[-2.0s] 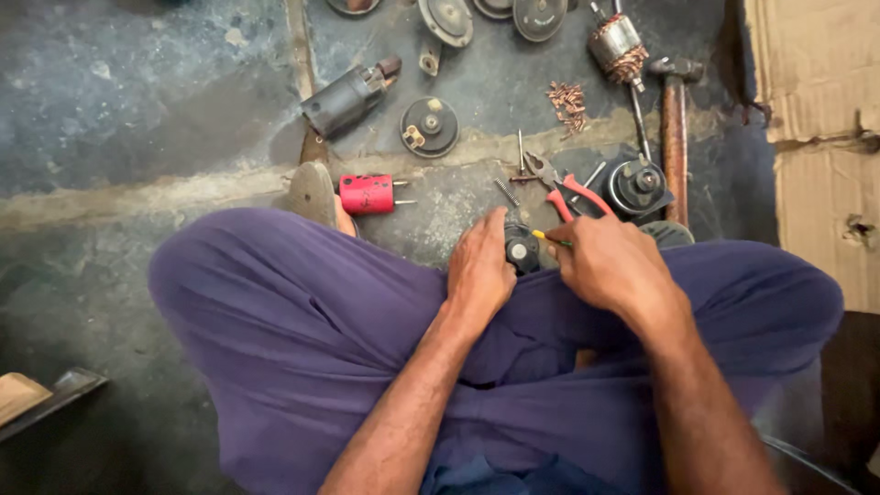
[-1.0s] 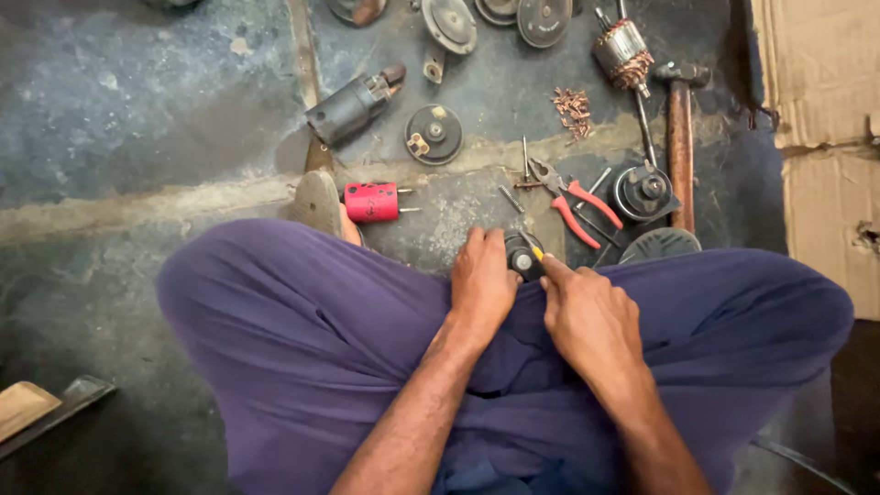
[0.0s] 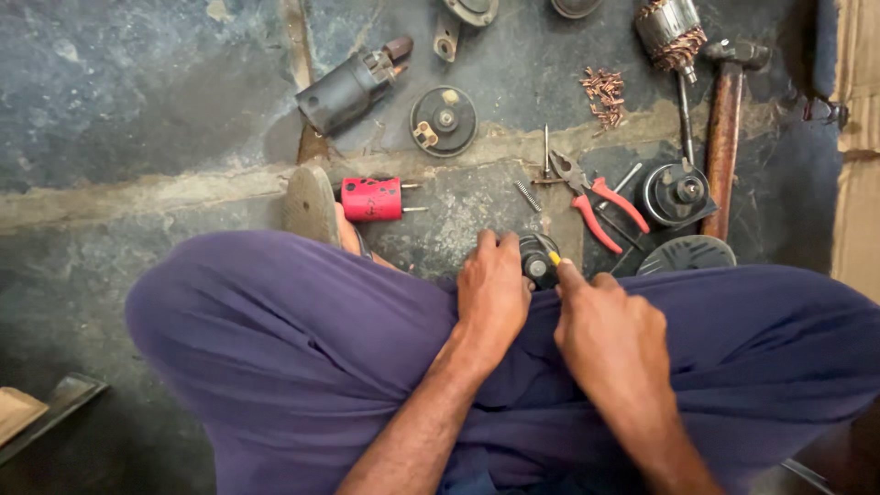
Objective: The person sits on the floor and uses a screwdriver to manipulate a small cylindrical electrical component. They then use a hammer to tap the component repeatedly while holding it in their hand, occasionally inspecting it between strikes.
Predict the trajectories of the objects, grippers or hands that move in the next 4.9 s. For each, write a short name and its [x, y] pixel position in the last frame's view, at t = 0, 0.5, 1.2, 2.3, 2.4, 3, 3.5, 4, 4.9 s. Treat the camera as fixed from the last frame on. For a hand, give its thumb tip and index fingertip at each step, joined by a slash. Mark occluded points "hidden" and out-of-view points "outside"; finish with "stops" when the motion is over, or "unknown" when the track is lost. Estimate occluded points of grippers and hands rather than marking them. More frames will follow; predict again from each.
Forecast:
green and yellow screwdriver: [557, 261] [571, 276] [562, 268] [559, 254] [561, 256] [572, 263] [559, 260] [557, 268] [564, 264]
left hand: [525, 282]/[514, 250] [533, 284]/[519, 253] [529, 283]/[515, 256] [530, 274]/[521, 253] [529, 273]/[522, 252] [534, 275]/[524, 258] [529, 278]/[519, 259] [542, 266]/[524, 260] [531, 278]/[521, 258]
right hand: [568, 293]/[566, 268] [580, 306]/[577, 285] [571, 298]/[570, 272] [575, 281]/[572, 275] [577, 283]/[568, 271] [582, 288]/[579, 268] [571, 287]/[571, 270] [562, 310]/[562, 266] [573, 290]/[574, 269]

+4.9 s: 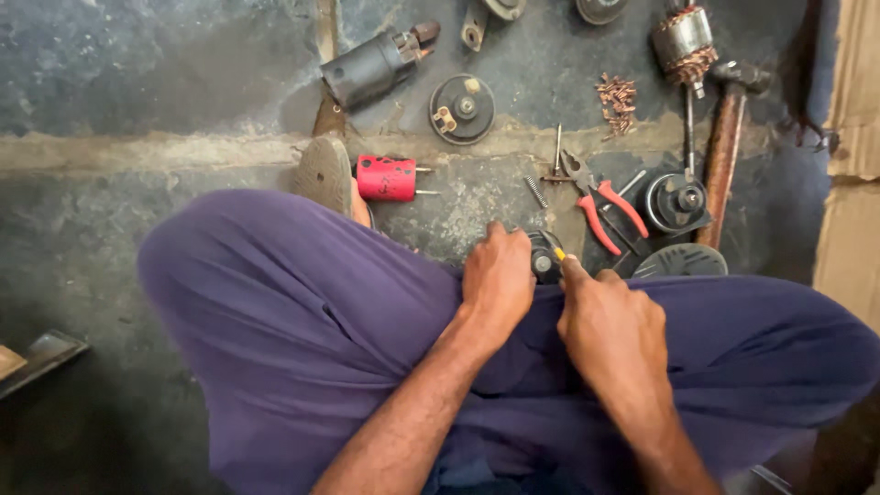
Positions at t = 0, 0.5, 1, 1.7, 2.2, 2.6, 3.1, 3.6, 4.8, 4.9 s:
green and yellow screwdriver: [562, 257] [567, 265] [556, 253] [560, 262] [557, 257] [556, 261] [569, 243] [551, 230] [570, 260] [568, 262]
left hand: [526, 271]/[518, 251] [527, 278]/[516, 255] [523, 273]/[516, 257] [529, 272]/[522, 250] [525, 277]/[518, 254] [517, 266]/[512, 250] [522, 249]/[538, 220] [579, 255]/[561, 213] [554, 282]/[521, 245] [553, 281]/[522, 247]
right hand: [570, 282]/[571, 264] [580, 293]/[572, 273] [575, 276]/[573, 271] [570, 292]/[566, 267] [572, 291]/[568, 265] [565, 288]/[564, 272] [583, 267]/[578, 252] [558, 239]/[562, 233] [585, 279]/[578, 265] [581, 287]/[575, 269]

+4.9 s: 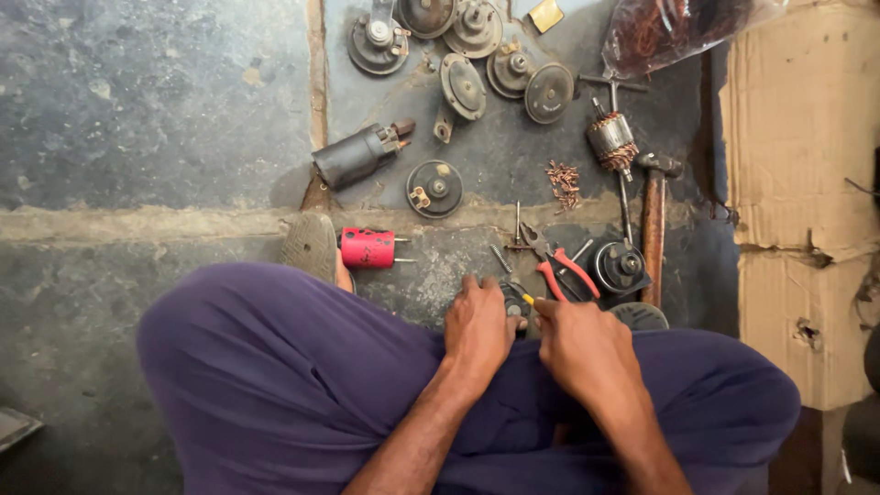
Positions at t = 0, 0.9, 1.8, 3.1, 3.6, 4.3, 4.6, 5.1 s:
green and yellow screwdriver: [532, 301] [562, 248] [558, 199] stops
red cylindrical solenoid: [367, 249] [367, 249] [441, 230] [382, 154] [398, 162] [472, 205] [469, 201] [467, 231]
metal T-handle wrench: [569, 283] [569, 283] [569, 283] [581, 242] [581, 243] [574, 246] [572, 246] [555, 270]
left hand: [522, 321]/[491, 292] [517, 315]/[484, 285] [455, 230]/[455, 218] [324, 123]/[406, 139] [340, 119]/[433, 151] [508, 230]/[481, 184] [510, 228]/[481, 182] [446, 188]/[478, 213]
right hand: [545, 321]/[539, 307] [565, 269]/[577, 249] [615, 220]/[622, 210] [575, 240]/[580, 225] [572, 239]/[581, 222] [567, 242]/[576, 226] [566, 242]/[575, 225] [569, 292]/[584, 278]

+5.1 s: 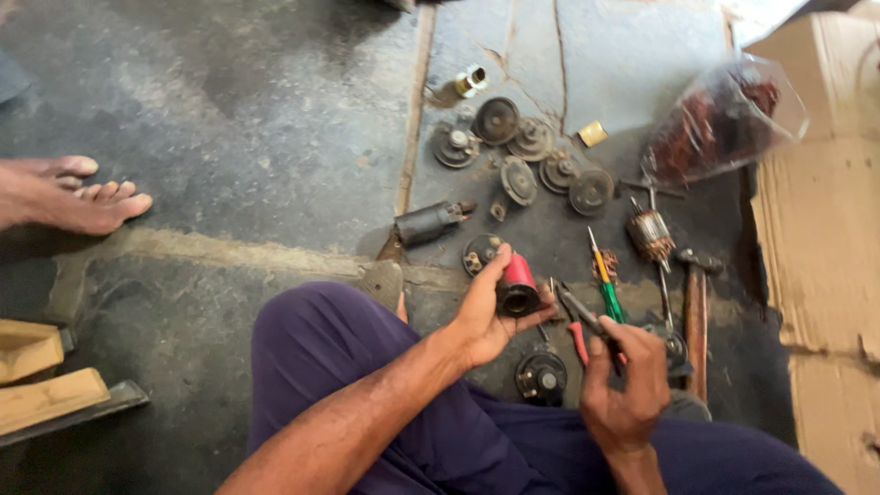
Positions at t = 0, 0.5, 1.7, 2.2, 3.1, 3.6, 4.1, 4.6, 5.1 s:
red cylindrical solenoid: [517, 285] [500, 315] [528, 307] [522, 303] [518, 296] [532, 300] [534, 304] [546, 292] hidden
ball-peen hammer with wooden handle: [697, 312] [697, 312] [697, 312] [688, 303] [650, 323] [578, 333] [586, 337] [584, 250] [585, 257]
metal T-handle wrench: [584, 315] [554, 326] [566, 325] [547, 290] [533, 284] [554, 262] hidden hidden hidden
left hand: [503, 248]/[528, 272] [487, 283]/[520, 307] [523, 321]/[536, 284] [527, 322]/[528, 289] [524, 315]/[518, 283] [536, 320]/[532, 284] [536, 320]/[537, 289] [542, 307]/[540, 274] [549, 301]/[548, 269]
right hand: [596, 335]/[607, 321] [540, 332]/[543, 310] [541, 320]/[552, 285] [670, 294]/[711, 297] [627, 341]/[661, 303] [568, 363]/[592, 313] [570, 360]/[601, 320] [558, 269]/[590, 260] [556, 270]/[589, 269]

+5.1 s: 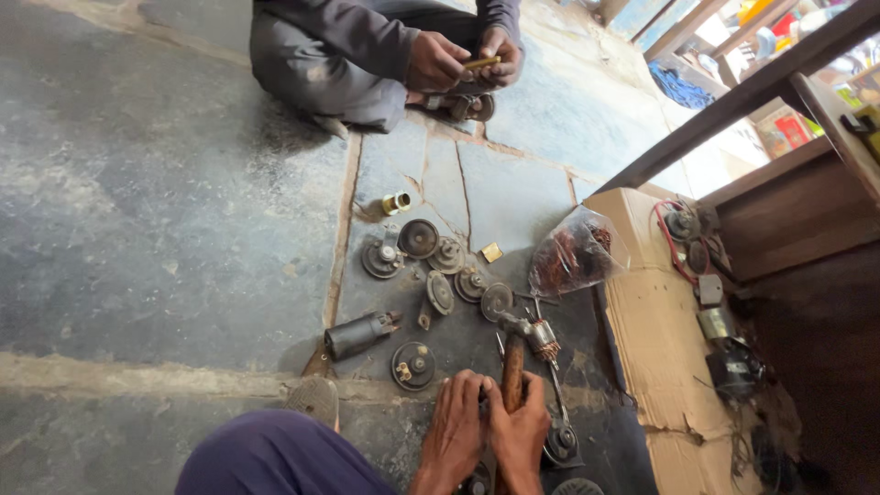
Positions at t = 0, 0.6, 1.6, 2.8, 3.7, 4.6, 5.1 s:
ball-peen hammer with wooden handle: [513, 367] [508, 364] [498, 447] [618, 455] [513, 452] [600, 430] [507, 382]
metal T-handle wrench: hidden hidden [486, 409] [478, 395] [496, 401] [489, 398] [476, 391]
left hand: [482, 411]/[480, 379] [479, 404]/[479, 380] [468, 409]/[471, 382] [475, 400]/[473, 377] [477, 406]/[479, 379] [484, 409]/[483, 386] [470, 419]/[464, 368]
right hand: [488, 380]/[513, 376] [486, 380]/[510, 378] [483, 471]/[519, 424] [592, 494]/[645, 450] [501, 468]/[527, 414] [559, 439]/[579, 421] [481, 397]/[496, 384]

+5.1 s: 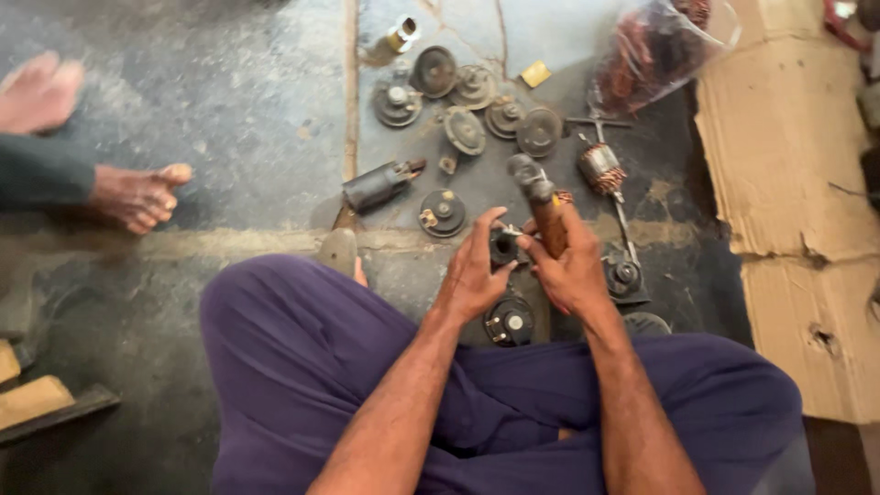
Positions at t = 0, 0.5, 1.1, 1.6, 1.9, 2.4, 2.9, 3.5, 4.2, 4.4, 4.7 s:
red cylindrical solenoid: [503, 246] [504, 253] [460, 238] [460, 241] [489, 249] [503, 262] [517, 278] hidden hidden hidden hidden
ball-peen hammer with wooden handle: [549, 223] [759, 249] [734, 243] [721, 241] [670, 239] [561, 248] [543, 275] [537, 260] [537, 265] [547, 260] [550, 267]
metal T-handle wrench: [516, 235] [672, 206] [648, 205] [632, 210] [589, 225] [526, 259] hidden hidden hidden hidden hidden
left hand: [513, 265]/[500, 212] [530, 269]/[503, 228] [425, 212]/[472, 222] [429, 218]/[466, 225] [517, 262]/[490, 229] [524, 284]/[506, 244] [529, 285]/[523, 250] [524, 279]/[521, 241] [519, 272]/[507, 232] [519, 267]/[514, 230] [520, 265]/[514, 229]
right hand: [521, 241]/[540, 227] [696, 230]/[731, 234] [676, 227]/[705, 233] [660, 231]/[689, 233] [617, 242]/[641, 233] [530, 266]/[546, 241] [539, 280]/[545, 257] [529, 277]/[535, 251] [525, 270]/[539, 242] [530, 267]/[549, 252] [533, 271]/[555, 238]

